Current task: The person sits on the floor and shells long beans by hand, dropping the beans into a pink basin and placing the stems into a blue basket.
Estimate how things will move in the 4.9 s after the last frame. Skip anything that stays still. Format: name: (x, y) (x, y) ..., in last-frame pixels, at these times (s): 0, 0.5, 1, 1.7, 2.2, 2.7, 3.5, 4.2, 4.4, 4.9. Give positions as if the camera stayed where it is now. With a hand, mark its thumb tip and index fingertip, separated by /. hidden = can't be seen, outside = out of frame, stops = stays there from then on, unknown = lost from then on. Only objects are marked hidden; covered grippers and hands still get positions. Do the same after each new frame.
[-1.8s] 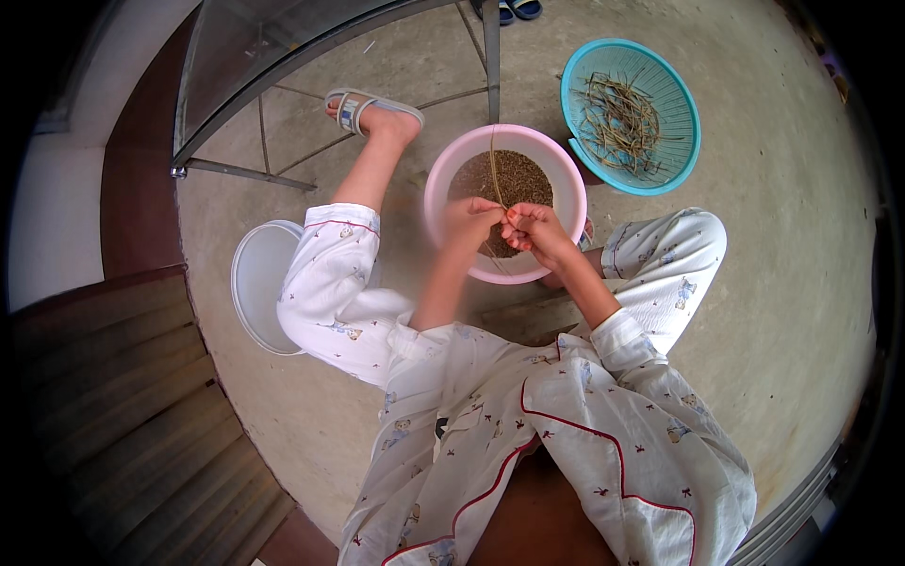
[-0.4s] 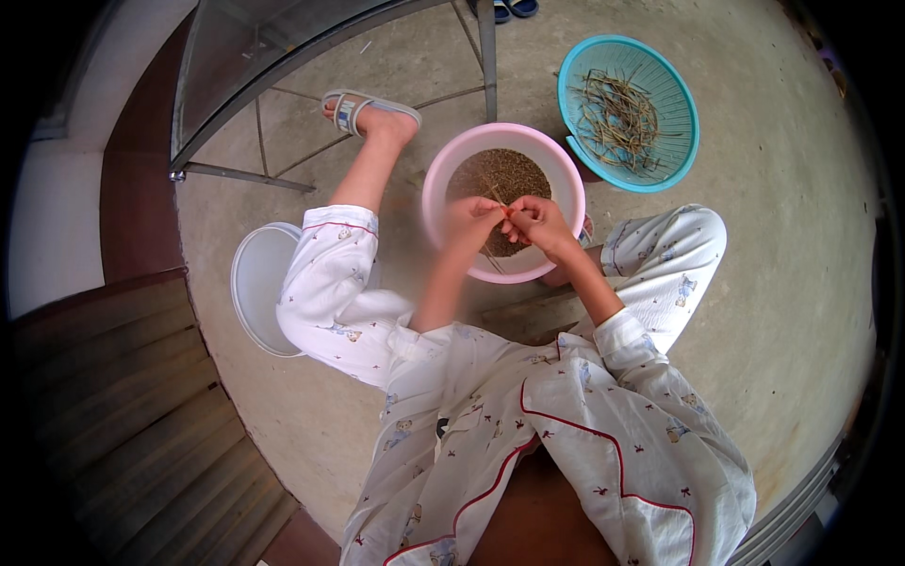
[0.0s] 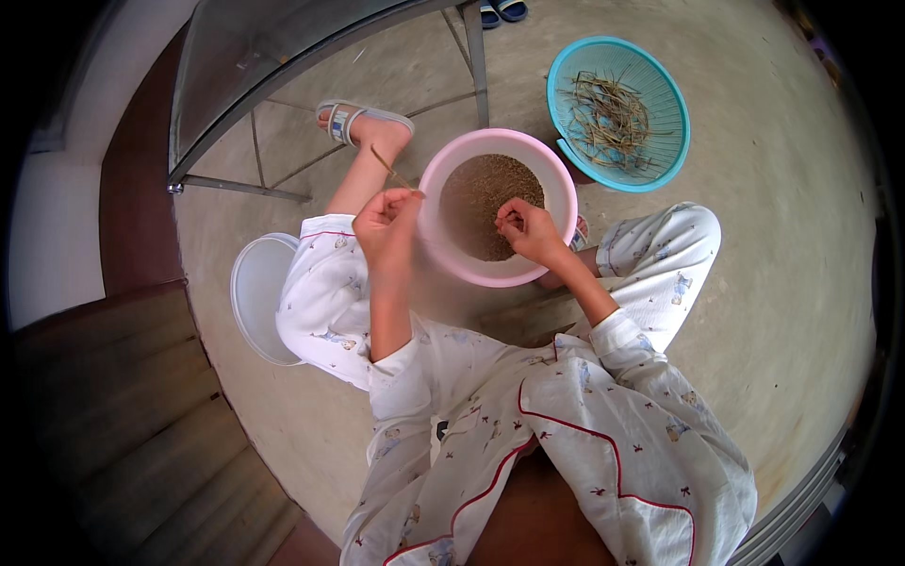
dried long bean pod: (403, 181) (254, 317) hidden hidden hidden hidden hidden hidden hidden hidden
dried long bean pod: hidden hidden hidden hidden (511, 212) (484, 215) stops
left hand: (410, 199)/(409, 196) (249, 295)/(247, 295) (306, 212)/(296, 195) (457, 234)/(460, 227) (469, 206)/(474, 200) (475, 206)/(478, 201) (485, 218)/(486, 216) (484, 218)/(484, 217) (480, 212)/(480, 206) (485, 217)/(481, 204)
right hand: (501, 224)/(501, 222) (494, 234)/(485, 222) (507, 211)/(502, 204) (596, 144)/(600, 144) (528, 215)/(517, 208) (491, 218)/(488, 221) (492, 218)/(489, 220) (496, 215)/(498, 215) stops

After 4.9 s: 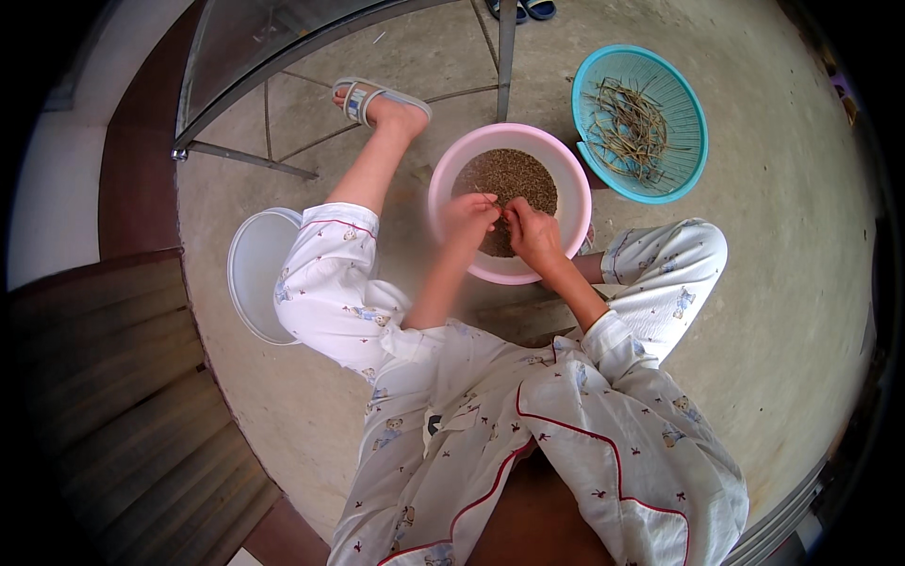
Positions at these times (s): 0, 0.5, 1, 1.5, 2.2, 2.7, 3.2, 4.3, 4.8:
left hand: (497, 211)/(494, 198) (498, 214)/(495, 199) (497, 212)/(496, 203) (495, 208)/(497, 200) (477, 198)/(479, 189) (468, 195)/(469, 187) (461, 194)/(464, 185) (470, 196)/(477, 198) (482, 199)/(485, 200)
right hand: (510, 213)/(514, 211) (508, 215)/(515, 211) (510, 220)/(513, 212) (510, 216)/(511, 212) (515, 216)/(517, 214) (515, 220)/(517, 218) (512, 221)/(514, 219) (607, 161)/(609, 157) (632, 144)/(633, 143)

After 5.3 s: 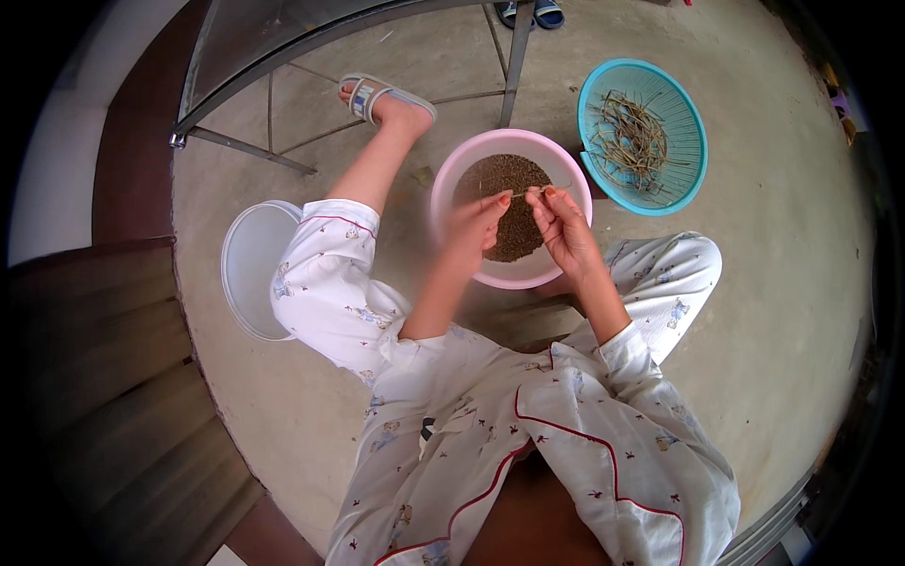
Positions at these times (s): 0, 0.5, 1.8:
dried long bean pod: (520, 194) (511, 211) (507, 215)
left hand: (503, 202)/(508, 198) (495, 202)/(500, 203) (504, 221)/(502, 220)
right hand: (554, 193)/(548, 189) (522, 218)/(521, 215) (513, 217)/(508, 225)

